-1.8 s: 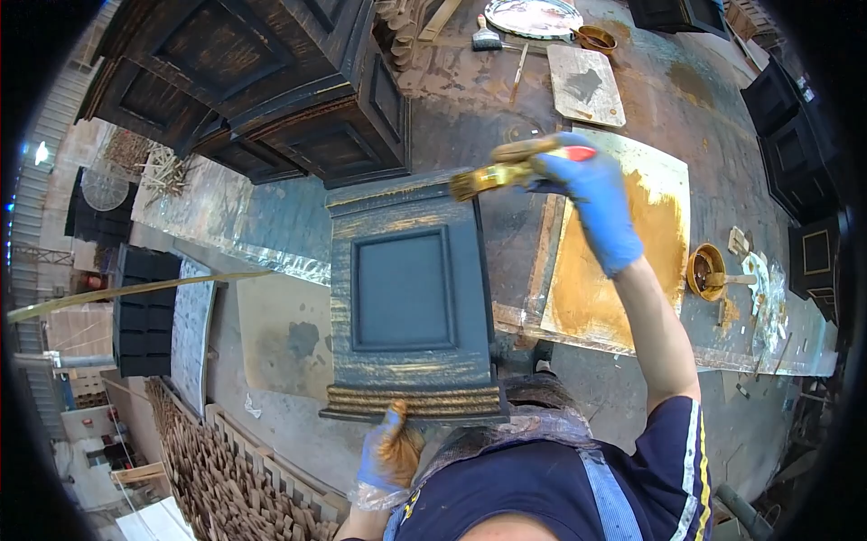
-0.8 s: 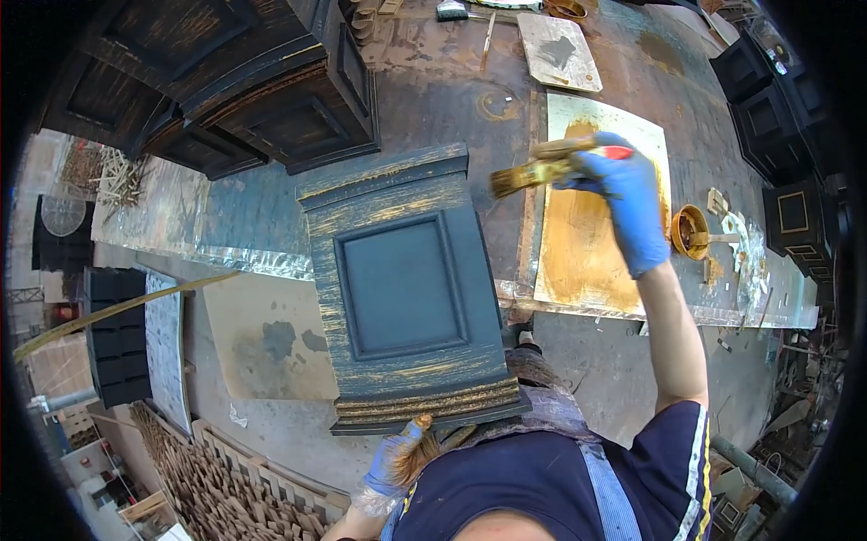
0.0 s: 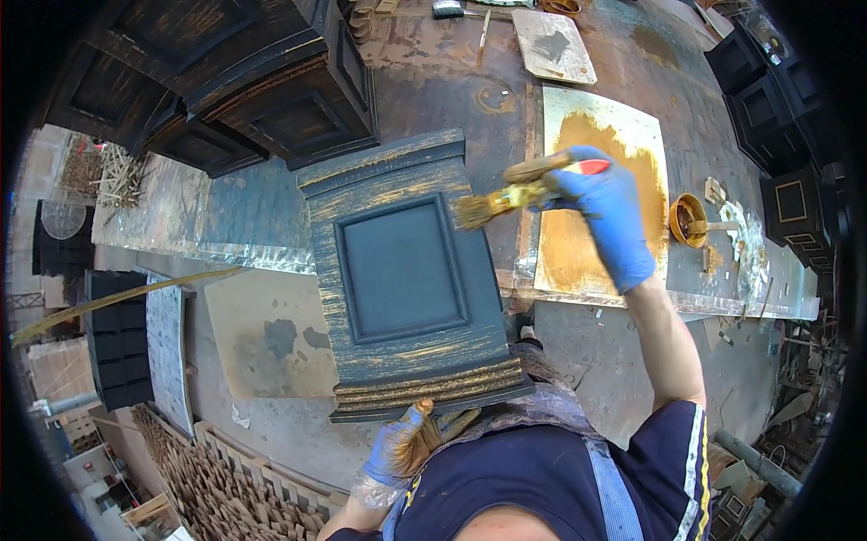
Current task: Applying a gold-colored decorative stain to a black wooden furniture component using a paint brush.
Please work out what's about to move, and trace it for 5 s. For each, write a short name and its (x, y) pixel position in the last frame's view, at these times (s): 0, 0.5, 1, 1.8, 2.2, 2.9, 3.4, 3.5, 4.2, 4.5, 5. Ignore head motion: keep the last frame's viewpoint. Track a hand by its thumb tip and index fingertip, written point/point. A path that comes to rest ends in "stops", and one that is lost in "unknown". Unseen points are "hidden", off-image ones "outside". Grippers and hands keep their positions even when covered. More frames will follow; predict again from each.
black wooden paneled planter box: (405, 275) (404, 274) (403, 276) (405, 280) (407, 282) (375, 251) (377, 227) (381, 222) (442, 244) (446, 219) (436, 203)
paint brush with red-tipped handle: (523, 193) (578, 211) (585, 238) (599, 283) (609, 307) (650, 237) (657, 238) (655, 238) (641, 205) (630, 180) (437, 188)
left hand: (428, 403)/(442, 379) (423, 401)/(442, 376) (426, 405)/(445, 376) (428, 406)/(448, 379) (431, 407)/(445, 377) (325, 358)/(331, 340) (295, 177)/(291, 165) (310, 171)/(305, 154) (407, 167)/(396, 146) (398, 118)/(352, 110) (349, 79)/(342, 61)
right hand: (563, 171)/(552, 164) (598, 191)/(590, 182) (618, 220)/(604, 210) (623, 272)/(619, 255) (640, 297)/(638, 281) (677, 239)/(669, 228) (692, 242)/(678, 226) (689, 242)/(673, 225) (678, 208)/(661, 189) (685, 183)/(650, 157) (485, 174)/(474, 138)

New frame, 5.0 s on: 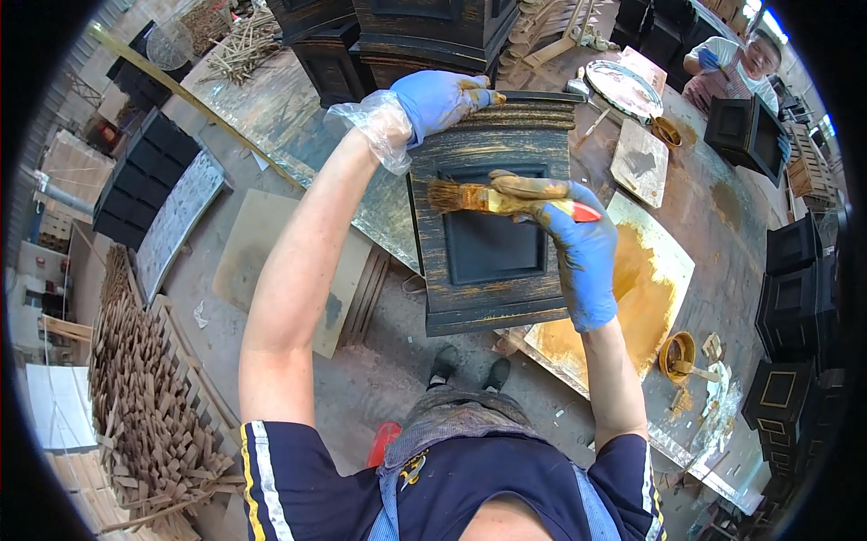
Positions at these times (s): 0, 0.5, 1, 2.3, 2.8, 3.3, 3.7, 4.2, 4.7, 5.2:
black wooden paneled planter box: (493, 219) (492, 215) (491, 216) (510, 227) (507, 223) (506, 219) (504, 220) (505, 223) (517, 231) (506, 238)
paint brush with red-tipped handle: (504, 202) (565, 205) (578, 234) (576, 292) (555, 306) (547, 308) (538, 324) (526, 345) (587, 330) (629, 353)
left hand: (487, 100)/(487, 85) (484, 97)/(487, 82) (488, 94)/(487, 88) (494, 152)/(490, 126) (490, 147)/(486, 125) (485, 147)/(481, 123) (484, 146)/(479, 121) (485, 145)/(476, 118) (404, 239)/(409, 167) (515, 165)/(513, 133)
right hand: (540, 208)/(545, 184) (601, 219)/(607, 199) (602, 246)/(610, 228) (560, 318)/(579, 308) (537, 334)/(551, 309) (524, 339)/(531, 312) (532, 358)/(547, 345) (526, 379)/(537, 372) (609, 357)/(606, 337) (648, 383)/(645, 357)

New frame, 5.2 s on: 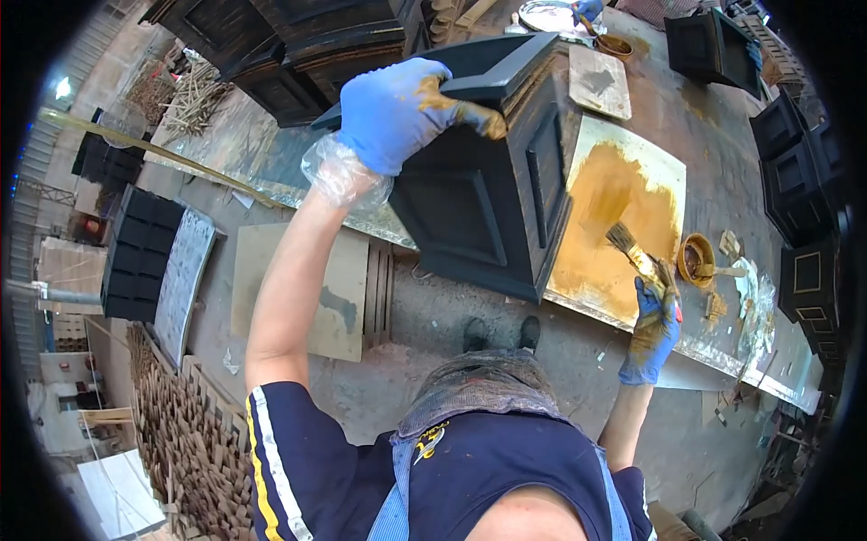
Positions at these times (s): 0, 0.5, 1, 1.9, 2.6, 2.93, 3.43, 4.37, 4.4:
black wooden paneled planter box: (474, 176) (451, 207) (472, 209) (425, 209) (434, 207) (430, 206) (448, 203) stops
paint brush with red-tipped handle: (646, 268) (685, 290) (704, 268) (702, 271) (700, 264) (700, 262) (704, 271) (718, 279) (725, 279)
left hand: (459, 106)/(447, 78) (413, 97)/(396, 81) (413, 120)/(398, 93) (326, 138)/(304, 121) (337, 138)/(314, 120) (333, 137)/(311, 122) (348, 123)/(330, 100) (340, 127)/(329, 110) (344, 128)/(334, 110)
right hand: (674, 294)/(664, 269) (706, 304)/(706, 294) (706, 273)/(713, 268) (706, 273)/(711, 267) (703, 265)/(707, 258) (702, 263)/(706, 257) (710, 275)/(715, 268) (733, 286)/(728, 279) (738, 284)/(730, 274)

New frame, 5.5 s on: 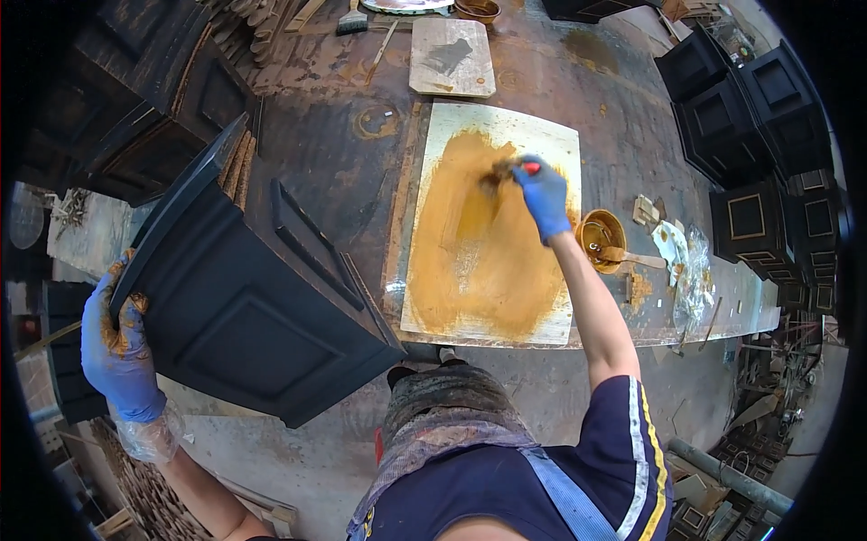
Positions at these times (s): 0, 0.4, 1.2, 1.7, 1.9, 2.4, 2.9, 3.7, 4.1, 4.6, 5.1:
black wooden paneled planter box: (255, 291) (239, 299) (241, 289) (233, 282) (224, 296) (238, 290) (231, 297) (243, 287) (235, 292) stops
paint brush with red-tipped handle: (507, 172) (466, 276) (540, 162) (449, 203) (175, 272) (219, 171) (146, 276) (211, 190) (181, 237) (266, 155) (349, 101)
left hand: (128, 299)/(109, 272) (121, 308)/(97, 274) (77, 271)/(114, 258) (85, 274)/(126, 236) (80, 278)/(122, 229) (90, 275)/(127, 229) (86, 283)/(124, 235) (88, 287)/(125, 250) (83, 283)/(121, 236) stops
right hand: (509, 177)/(511, 169) (474, 263)/(476, 253) (534, 169)/(529, 158) (507, 205)/(478, 183) (200, 250)/(205, 212) (254, 143)/(261, 120) (157, 254)/(167, 216) (248, 159)/(257, 130) (208, 205)/(223, 169) (301, 151)/(321, 113) (397, 81)/(389, 67)

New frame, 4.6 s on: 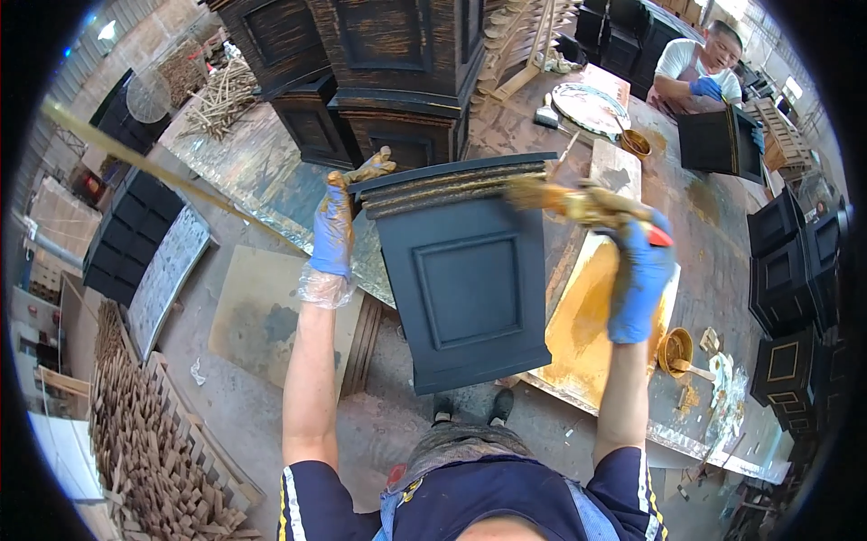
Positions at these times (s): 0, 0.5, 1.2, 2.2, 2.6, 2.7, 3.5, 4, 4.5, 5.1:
paint brush with red-tipped handle: (580, 206) (619, 202) (457, 191) (625, 182) (608, 181) (538, 192) (457, 191) (590, 216) (432, 222) (628, 224)
left hand: (332, 173)/(368, 174) (326, 175)/(366, 177) (329, 169)/(365, 169) (323, 167)/(363, 164) (328, 168)/(380, 159) (334, 166)/(383, 159) (331, 160)/(377, 157) (316, 164)/(355, 157) (331, 164)/(375, 161) (331, 163)/(375, 157)
right hand: (614, 218)/(615, 203) (650, 207)/(640, 195) (509, 183)/(509, 168) (657, 189)/(645, 173) (645, 194)/(630, 175) (594, 194)/(577, 179) (510, 181)/(515, 172) (636, 218)/(614, 201) (471, 207)/(472, 194) (662, 223)/(648, 207)

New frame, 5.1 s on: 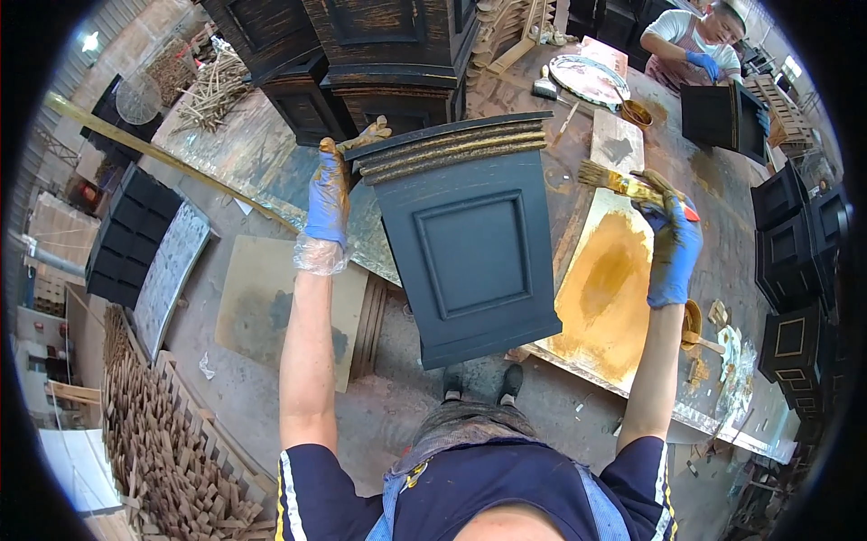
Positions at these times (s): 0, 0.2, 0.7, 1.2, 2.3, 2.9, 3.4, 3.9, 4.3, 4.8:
black wooden paneled planter box: (466, 239) (460, 241) (463, 244) (469, 242) (463, 237) (459, 230) (444, 225) stops
paint brush with red-tipped handle: (634, 191) (520, 181) (543, 177) (490, 191) (552, 257) (502, 324) (560, 326) (558, 324) (525, 352) (622, 337)
left hand: (323, 140)/(369, 131) (319, 143)/(357, 142) (320, 145)/(353, 150) (320, 140)/(358, 136) (310, 128)/(366, 118) (303, 147)/(344, 125) (311, 156)/(324, 130) (275, 147)/(292, 147) (317, 166)/(313, 138) (314, 163)/(319, 135)
right hand: (669, 189)/(653, 174) (583, 173)/(565, 164) (592, 173)/(578, 161) (538, 172)/(529, 162) (601, 247)/(588, 236) (532, 326)/(533, 313) (600, 329)/(590, 318) (593, 325)/(586, 317) (558, 356)/(556, 345) (641, 343)/(636, 334)

